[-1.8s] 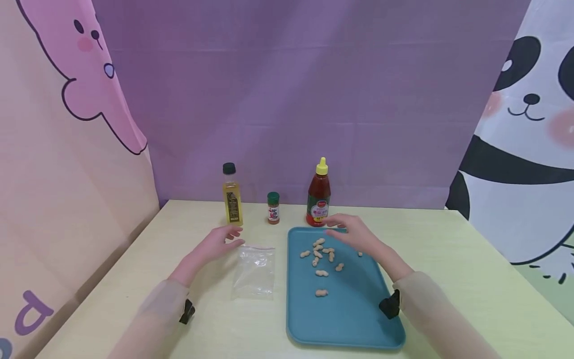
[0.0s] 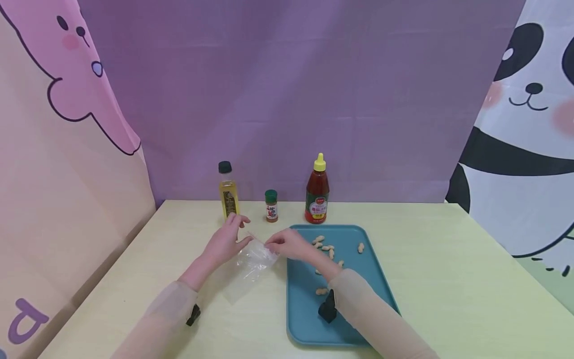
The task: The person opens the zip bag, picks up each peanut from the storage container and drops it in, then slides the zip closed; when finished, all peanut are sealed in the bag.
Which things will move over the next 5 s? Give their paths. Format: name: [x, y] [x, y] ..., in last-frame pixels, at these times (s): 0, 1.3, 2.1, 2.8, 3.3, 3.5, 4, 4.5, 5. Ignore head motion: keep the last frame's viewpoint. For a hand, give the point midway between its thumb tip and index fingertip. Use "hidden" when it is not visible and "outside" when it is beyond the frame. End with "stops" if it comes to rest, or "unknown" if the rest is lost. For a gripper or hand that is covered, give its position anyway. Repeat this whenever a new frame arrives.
clear zip bag: [251, 267] [261, 250] [259, 250] [264, 240] [263, 241] [264, 243] stops
left hand: [263, 230] [271, 238] [265, 235] [280, 231] [282, 234] [281, 237] stops
right hand: [278, 244] [284, 236] [290, 241] [287, 235] [286, 237] [287, 237] [289, 236] [310, 232] [350, 229]

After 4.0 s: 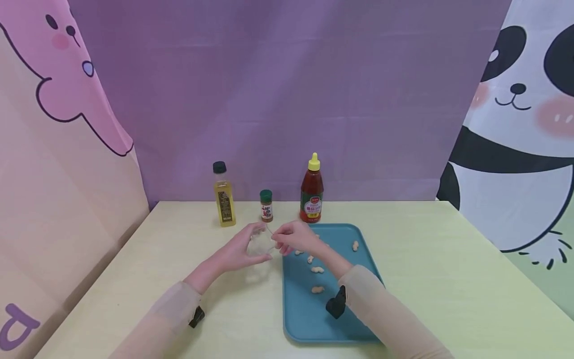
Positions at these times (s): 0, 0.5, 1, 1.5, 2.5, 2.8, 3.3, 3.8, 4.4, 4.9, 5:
peanut in shell: [355, 245] [355, 245] [355, 245] [355, 245] [348, 253] [347, 254] [346, 250] [330, 238] [295, 235] [278, 243] [276, 244]
right hand: [284, 235] [305, 231] [344, 227] [362, 237] [358, 247] [357, 250] [356, 247] [341, 236] [309, 234] [291, 240] [289, 241]

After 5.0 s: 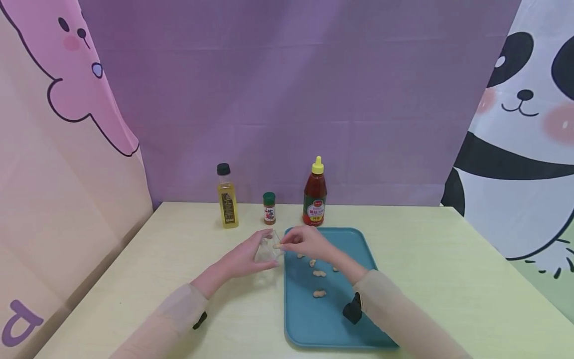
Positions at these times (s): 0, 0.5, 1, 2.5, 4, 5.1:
peanut in shell: [335, 269] [335, 269] [335, 269] [338, 268] [323, 245] [279, 249]
right hand: [292, 243] [293, 242] [312, 240] [347, 262] [333, 244] [292, 246]

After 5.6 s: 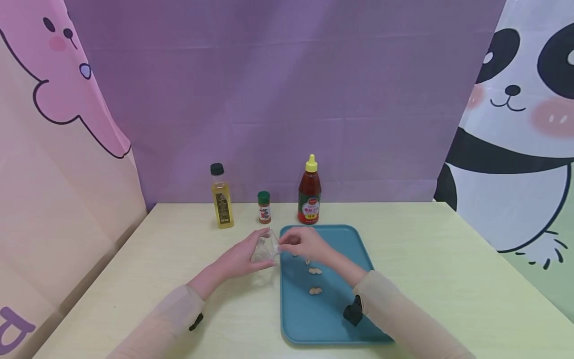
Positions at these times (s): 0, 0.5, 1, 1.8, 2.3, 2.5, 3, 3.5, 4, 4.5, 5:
peanut in shell: [324, 255] [324, 255] [324, 255] [324, 258] [323, 261] [322, 260] [314, 250] [292, 245] [277, 248] hidden hidden
right hand: [290, 243] [306, 238] [326, 244] [336, 252] [334, 258] [334, 257] [326, 247] [304, 243] [290, 244] [292, 244] [308, 235]

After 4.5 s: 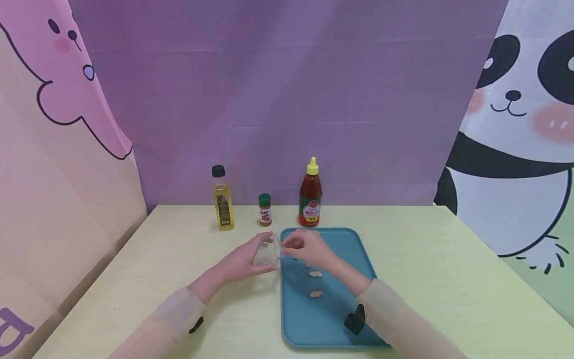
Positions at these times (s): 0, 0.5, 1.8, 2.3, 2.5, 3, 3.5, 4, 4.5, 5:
peanut in shell: hidden hidden [321, 251] [320, 254] [320, 254] [319, 257] [308, 244] [288, 243] [277, 249] hidden
right hand: [293, 246] [309, 237] [333, 247] [331, 250] [330, 251] [330, 252] [320, 244] [300, 243] [291, 247] [292, 246]

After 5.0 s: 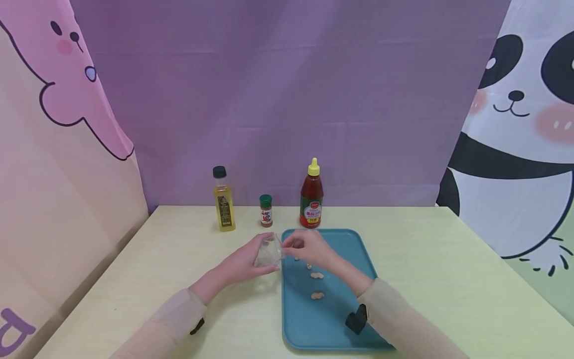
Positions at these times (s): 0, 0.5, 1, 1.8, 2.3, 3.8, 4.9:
peanut in shell: [313, 243] [313, 243] [313, 243] [315, 245] [314, 245] [313, 248] [279, 254]
right hand: [293, 247] [303, 236] [317, 231] [325, 238] [326, 244] [325, 246] [295, 251]

